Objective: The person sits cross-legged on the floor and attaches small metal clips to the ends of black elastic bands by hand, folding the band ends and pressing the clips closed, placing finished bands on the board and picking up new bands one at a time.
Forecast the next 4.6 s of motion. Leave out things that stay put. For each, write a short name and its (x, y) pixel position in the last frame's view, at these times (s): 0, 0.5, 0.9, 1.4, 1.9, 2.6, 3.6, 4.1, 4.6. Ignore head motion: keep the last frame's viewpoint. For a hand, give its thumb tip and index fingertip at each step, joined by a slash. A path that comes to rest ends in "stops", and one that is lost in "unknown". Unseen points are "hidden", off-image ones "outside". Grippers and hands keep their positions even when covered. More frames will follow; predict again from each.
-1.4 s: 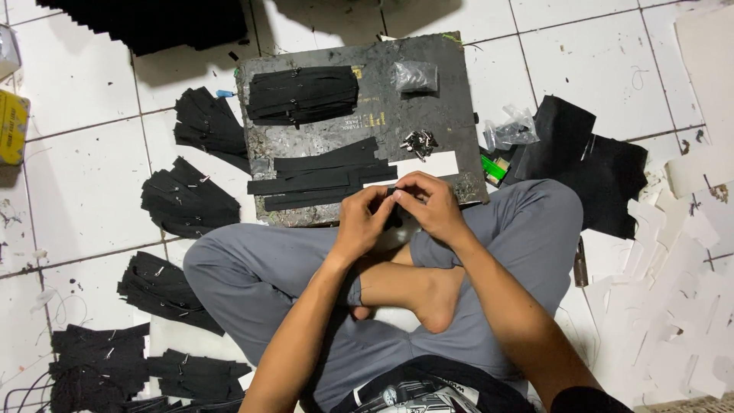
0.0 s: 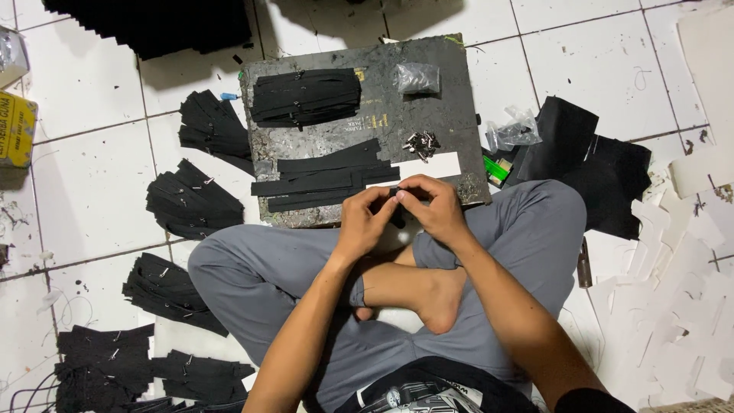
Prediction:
black elastic band: (397, 211) (396, 209) (397, 210) (396, 209) (396, 207) (382, 199) (379, 189) (378, 178) (313, 99)
small metal clip: hidden hidden hidden hidden hidden (382, 191) (380, 189) (373, 178) hidden
left hand: (396, 201)/(396, 199) (395, 196)/(396, 195) (395, 197)/(396, 196) (394, 196)/(394, 194) (391, 196)/(391, 192) (359, 176)/(362, 176) (354, 176)/(353, 175) (331, 169)/(332, 170) (275, 125)/(241, 109)
right hand: (400, 194)/(399, 190) (396, 193)/(396, 183) (396, 190)/(397, 186) (397, 190)/(398, 186) (398, 189)/(399, 188) (394, 205)/(389, 190) (392, 200)/(387, 190) (415, 187)/(412, 163) (367, 105)/(378, 68)

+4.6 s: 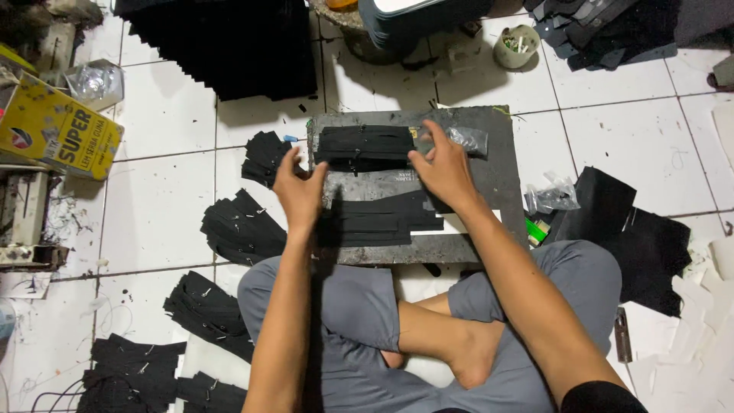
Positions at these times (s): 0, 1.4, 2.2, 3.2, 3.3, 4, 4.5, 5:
black elastic band: hidden hidden (427, 241) (438, 254) stops
left hand: (325, 166)/(298, 149) (386, 214)/(385, 206) (426, 237)/(429, 236) (436, 240)/(439, 242) stops
right hand: (412, 156)/(425, 125) (545, 203)/(533, 175) (457, 241)/(451, 227) (447, 246)/(446, 239) (448, 245)/(446, 239) (450, 244)/(448, 239) (465, 226)/(470, 223) (479, 223)/(470, 221)

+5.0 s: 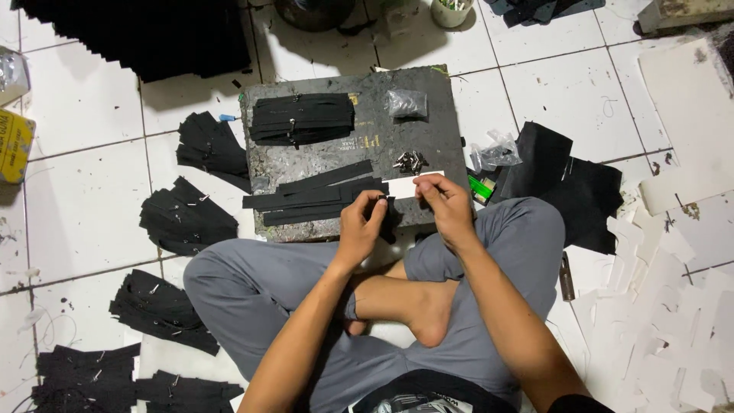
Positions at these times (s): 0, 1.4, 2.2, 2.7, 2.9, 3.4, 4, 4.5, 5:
small metal clip: (416, 181) (405, 197) (397, 203) (397, 204) (397, 205) (397, 201) stops
left hand: (381, 201)/(384, 200) (387, 203)/(389, 201) stops
right hand: (423, 183)/(415, 181) (413, 189)/(406, 185) (399, 202)/(398, 196) stops

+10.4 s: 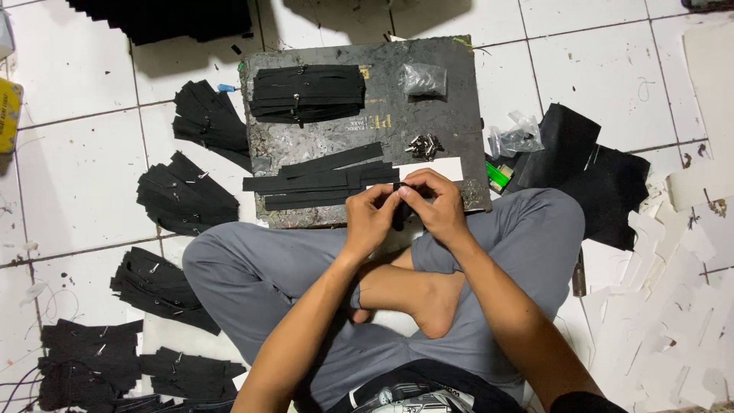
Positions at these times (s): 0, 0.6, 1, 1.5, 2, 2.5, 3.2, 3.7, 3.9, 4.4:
black elastic band: (401, 210) (399, 210) (398, 213) (389, 195) (387, 192) (383, 187) (337, 156) (300, 89) hidden hidden
small metal clip: hidden hidden hidden (388, 193) (389, 191) (369, 177) (338, 157) hidden hidden hidden
left hand: (399, 195)/(400, 195) (398, 195)/(400, 195) (396, 195)/(396, 194) (367, 174)/(370, 172) (374, 181)/(373, 178) (362, 178)/(362, 178) (287, 153)/(284, 151) (251, 148)/(240, 134) (323, 172)/(321, 159) (338, 169)/(337, 166)
right hand: (401, 188)/(403, 185) (399, 190)/(402, 189) (402, 199)/(405, 197) (405, 206)/(397, 183) (399, 198)/(398, 194) (396, 200)/(395, 201) (397, 160)/(395, 143) (381, 140)/(376, 126) (386, 192)/(380, 183) (394, 176)/(388, 171)

